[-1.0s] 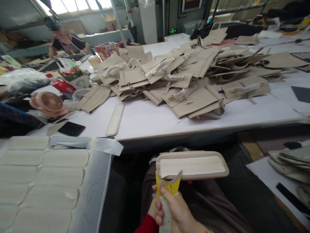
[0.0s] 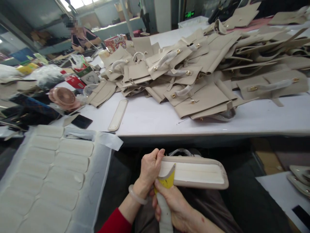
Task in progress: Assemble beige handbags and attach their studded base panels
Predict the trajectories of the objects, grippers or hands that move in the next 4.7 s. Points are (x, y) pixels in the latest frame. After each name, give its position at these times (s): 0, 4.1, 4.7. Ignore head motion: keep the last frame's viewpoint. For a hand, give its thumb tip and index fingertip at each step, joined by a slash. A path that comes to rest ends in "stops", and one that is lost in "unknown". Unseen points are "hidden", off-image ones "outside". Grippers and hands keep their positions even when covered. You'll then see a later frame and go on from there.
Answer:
yellow scraper with wrapped handle: (164, 194) (167, 114) (167, 114)
beige handbag: (193, 173) (187, 165) (187, 165)
studded beige base panel: hidden (185, 186) (186, 172)
left hand: (163, 150)/(162, 160) (156, 178)/(154, 179) (156, 163)/(149, 172)
right hand: (155, 176)/(151, 192) (230, 187)/(222, 189) (223, 169)/(230, 184)

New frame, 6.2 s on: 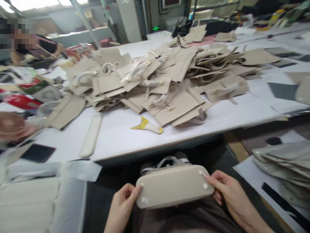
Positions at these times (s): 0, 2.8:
right hand: (205, 175)/(212, 186) (210, 177)/(198, 166)

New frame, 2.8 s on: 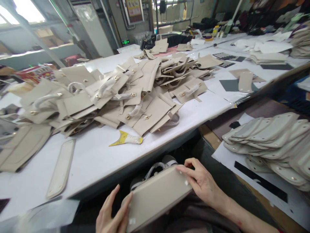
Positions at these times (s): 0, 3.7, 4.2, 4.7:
beige handbag: (157, 193) outside outside outside
studded beige base panel: (159, 197) outside outside outside
right hand: (189, 174)/(178, 166) outside/(96, 192) unknown

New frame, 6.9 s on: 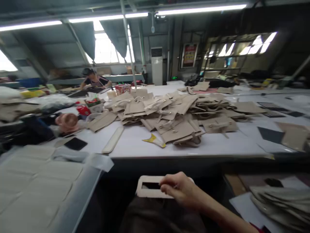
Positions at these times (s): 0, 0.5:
right hand: (165, 187)/(161, 193) (203, 129)/(202, 127)

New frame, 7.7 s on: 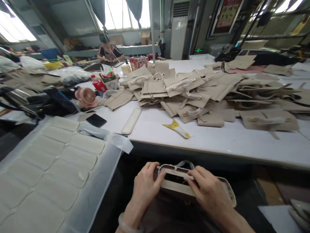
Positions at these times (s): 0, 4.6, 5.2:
beige handbag: (194, 186) hidden (200, 192)
bag lining insert with white base: (87, 144) (79, 116) (180, 117)
left hand: (162, 171)/(161, 167) (68, 113)/(70, 113) (178, 156)/(177, 129)
right hand: (189, 176)/(190, 179) (164, 147)/(166, 148) (181, 133)/(188, 107)

